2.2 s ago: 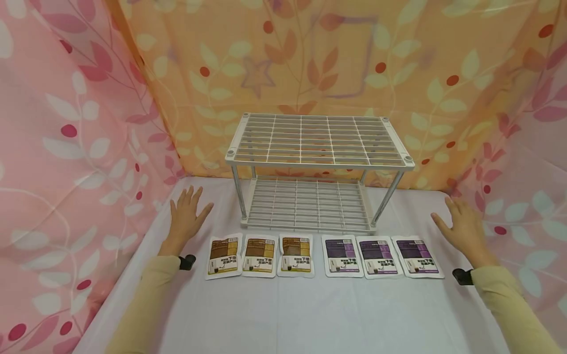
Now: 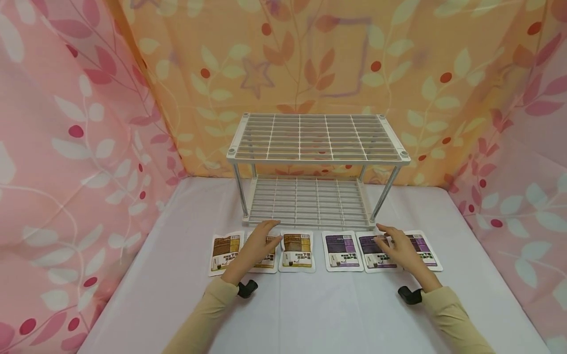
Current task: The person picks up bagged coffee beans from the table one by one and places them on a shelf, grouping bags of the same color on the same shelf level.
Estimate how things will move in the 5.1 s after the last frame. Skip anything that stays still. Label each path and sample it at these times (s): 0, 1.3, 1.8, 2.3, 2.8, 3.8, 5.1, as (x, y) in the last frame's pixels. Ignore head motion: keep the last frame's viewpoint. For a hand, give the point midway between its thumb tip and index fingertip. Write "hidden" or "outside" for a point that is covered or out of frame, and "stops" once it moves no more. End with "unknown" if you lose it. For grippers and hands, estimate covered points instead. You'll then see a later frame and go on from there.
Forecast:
purple and white coffee bag: (342, 251) (342, 251) (342, 250) (343, 248) (340, 242) (329, 229) (307, 212)
left hand: (280, 231) (331, 250) (332, 253) (333, 254) (330, 251) (318, 243) (293, 230)
right hand: (377, 234) (357, 243) (355, 246) (352, 249) (350, 250) (339, 243) (317, 229)

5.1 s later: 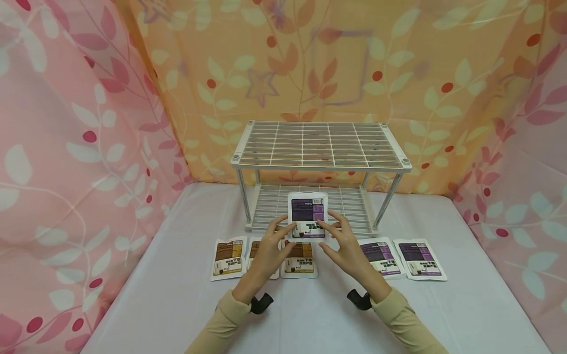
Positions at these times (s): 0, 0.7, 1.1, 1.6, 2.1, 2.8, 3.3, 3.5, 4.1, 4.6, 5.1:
purple and white coffee bag: (308, 217) (292, 205) (283, 198) (272, 186) (265, 173) (263, 163) (262, 157) (263, 155) (264, 150) stops
left hand: (295, 235) (277, 225) (267, 219) (257, 209) (249, 194) (245, 176) (245, 167) (244, 165) (245, 161) (251, 160) (253, 166)
right hand: (318, 234) (302, 224) (293, 218) (283, 208) (277, 195) (272, 181) (269, 172) (268, 170) (270, 164) (271, 163) (280, 171)

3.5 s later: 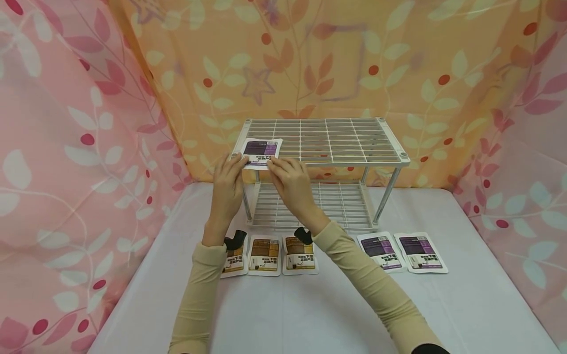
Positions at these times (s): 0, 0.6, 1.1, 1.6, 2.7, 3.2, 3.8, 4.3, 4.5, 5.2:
left hand: (242, 163) (243, 159) (249, 159) (251, 164) (277, 189) (301, 202) (324, 215) (330, 220) (334, 223) (345, 231)
right hand: (267, 168) (268, 162) (269, 161) (278, 169) (306, 186) (317, 194) (329, 200) (342, 207) (346, 210) (362, 217)

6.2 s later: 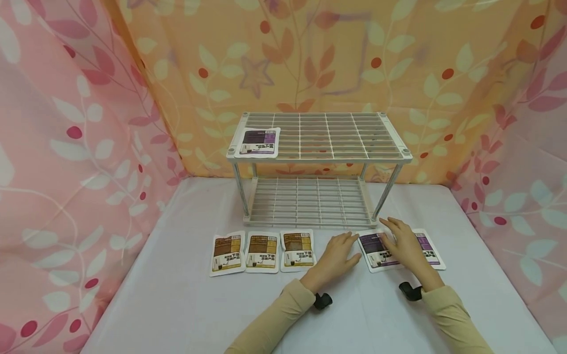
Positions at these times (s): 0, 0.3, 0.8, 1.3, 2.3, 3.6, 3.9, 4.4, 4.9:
purple and white coffee bag: (378, 249) (378, 249) (379, 249) (376, 248) (360, 236) (341, 225) (335, 221) (328, 216) (322, 206)
left hand: (359, 245) (364, 251) (370, 255) (370, 254) (351, 247) (326, 236) (320, 232) (313, 227) (308, 219)
right hand: (381, 229) (387, 235) (389, 242) (386, 245) (370, 238) (350, 232) (344, 229) (337, 224) (331, 217)

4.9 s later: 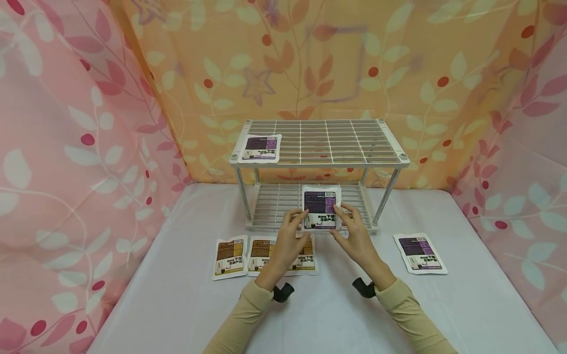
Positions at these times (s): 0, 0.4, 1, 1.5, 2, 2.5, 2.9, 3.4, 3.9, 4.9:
purple and white coffee bag: (321, 207) (319, 201) (320, 191) (320, 179) (320, 166) (319, 157) (317, 152) stops
left hand: (309, 222) (307, 216) (306, 207) (305, 198) (305, 187) (305, 174) (304, 166) (305, 162) (306, 162) (322, 175)
right hand: (331, 220) (330, 215) (331, 207) (332, 198) (330, 187) (329, 172) (327, 163) (326, 158) (326, 157) (346, 167)

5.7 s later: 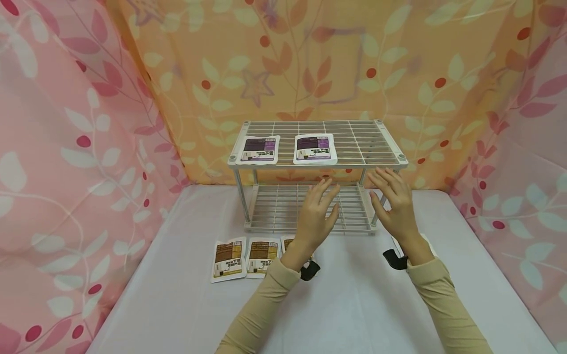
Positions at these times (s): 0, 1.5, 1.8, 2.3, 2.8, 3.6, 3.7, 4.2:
purple and white coffee bag: (423, 251) (423, 251) (423, 251) (423, 251) (423, 251) (413, 252) stops
left hand: (339, 197) (376, 237) (380, 243) (386, 251) (392, 257) (403, 265) (406, 265) (411, 267)
right hand: (372, 184) (407, 223) (412, 229) (418, 235) (427, 241) (429, 247) (430, 248) (429, 252)

